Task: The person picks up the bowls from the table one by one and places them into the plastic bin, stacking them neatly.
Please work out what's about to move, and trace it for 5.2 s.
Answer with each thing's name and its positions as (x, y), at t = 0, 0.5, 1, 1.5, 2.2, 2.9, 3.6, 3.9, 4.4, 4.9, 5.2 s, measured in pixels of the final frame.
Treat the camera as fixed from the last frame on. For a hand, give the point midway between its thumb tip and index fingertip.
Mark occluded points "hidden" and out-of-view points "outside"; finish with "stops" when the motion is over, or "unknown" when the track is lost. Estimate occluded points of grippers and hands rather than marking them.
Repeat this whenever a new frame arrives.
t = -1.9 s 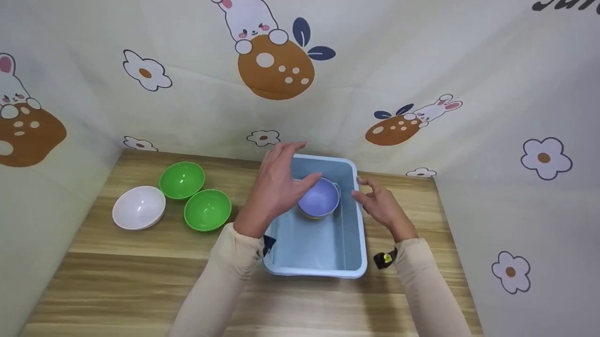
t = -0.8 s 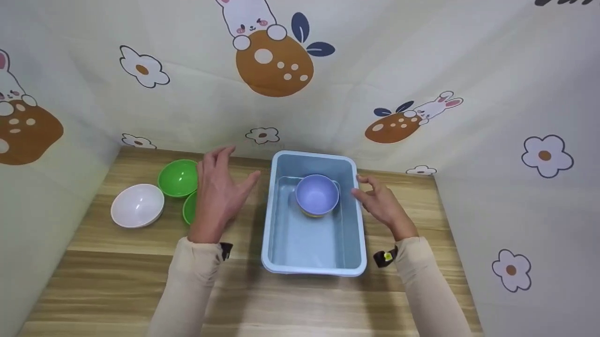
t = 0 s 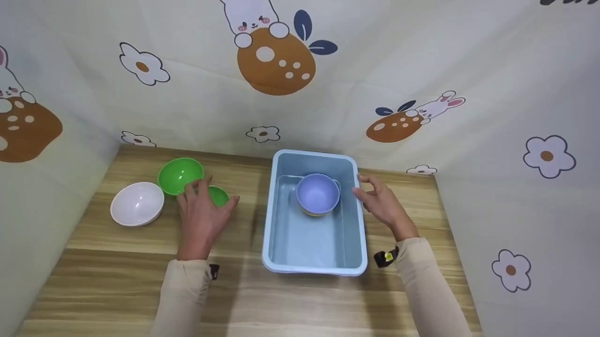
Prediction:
green bowl: (206, 206) (206, 206) (206, 206) (208, 207) (210, 208) (210, 199) (214, 186) (218, 179) (224, 171) (235, 160) (248, 156)
left hand: (220, 189) (214, 197) (213, 201) (210, 205) (208, 207) (207, 200) (210, 188) (214, 182) (220, 174) (232, 164) (246, 160)

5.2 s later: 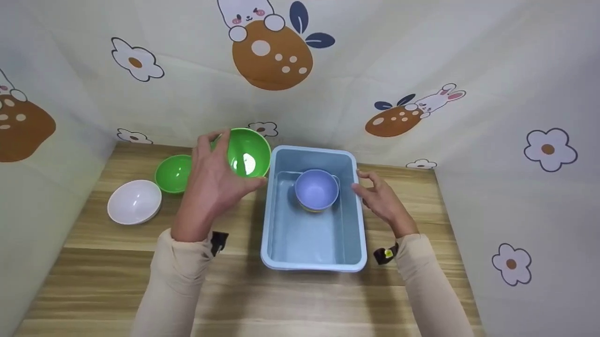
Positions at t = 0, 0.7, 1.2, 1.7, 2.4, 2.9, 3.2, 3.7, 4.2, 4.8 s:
green bowl: (245, 154) (286, 151) (307, 158) (318, 162) (321, 168) (322, 172) (322, 174) (322, 179) (321, 182) (319, 184)
left hand: (243, 157) (285, 154) (307, 161) (317, 165) (321, 169) (322, 173) (323, 176) (322, 181) (321, 184) (321, 187)

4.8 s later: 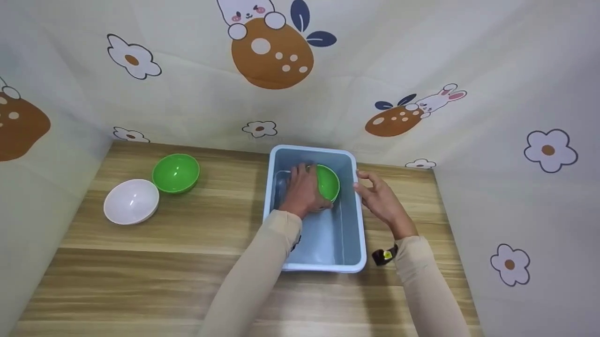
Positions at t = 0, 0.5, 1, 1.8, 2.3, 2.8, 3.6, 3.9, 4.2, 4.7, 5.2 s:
left hand: (320, 187) (319, 189) (321, 186) (331, 163) (332, 158) (316, 154) (259, 153) (234, 159) (214, 159) (184, 163) (155, 170)

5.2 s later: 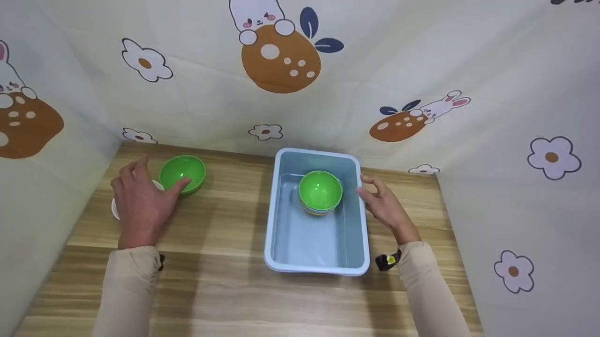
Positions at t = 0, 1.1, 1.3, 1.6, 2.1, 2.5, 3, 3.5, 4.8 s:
white bowl: (138, 201) (138, 201) (138, 201) (138, 201) (141, 199) (139, 199) (134, 196) (142, 181) (194, 157)
left hand: (163, 170) (148, 187) (151, 191) (151, 194) (149, 195) (145, 197) (138, 193) (146, 178) (200, 160)

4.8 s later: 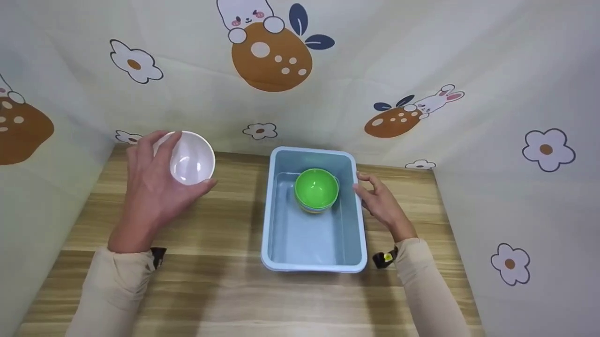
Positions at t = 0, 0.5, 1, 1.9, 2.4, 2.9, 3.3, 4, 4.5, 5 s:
white bowl: (185, 159) (209, 157) (232, 154) (276, 148) (293, 152) (307, 157) (319, 164) (325, 166) (323, 168) (323, 172)
left hand: (193, 161) (218, 161) (239, 159) (283, 152) (300, 155) (314, 160) (324, 166) (332, 168) (330, 170) (329, 173)

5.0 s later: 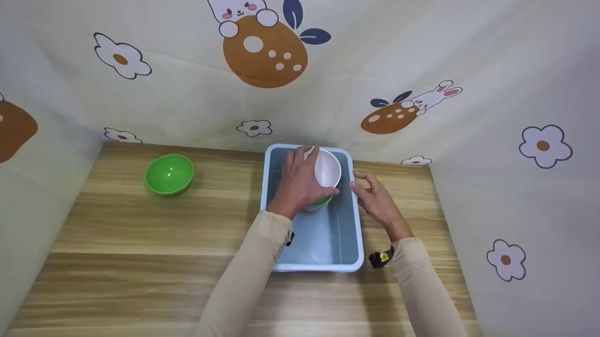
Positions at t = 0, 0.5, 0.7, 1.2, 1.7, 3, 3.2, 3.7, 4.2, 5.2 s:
white bowl: (319, 169) (317, 173) (316, 175) (317, 180) (316, 183) stops
left hand: (325, 171) (322, 174) (322, 175) (323, 180) (321, 184) (322, 187) (323, 188) (325, 179) (312, 171) (243, 157)

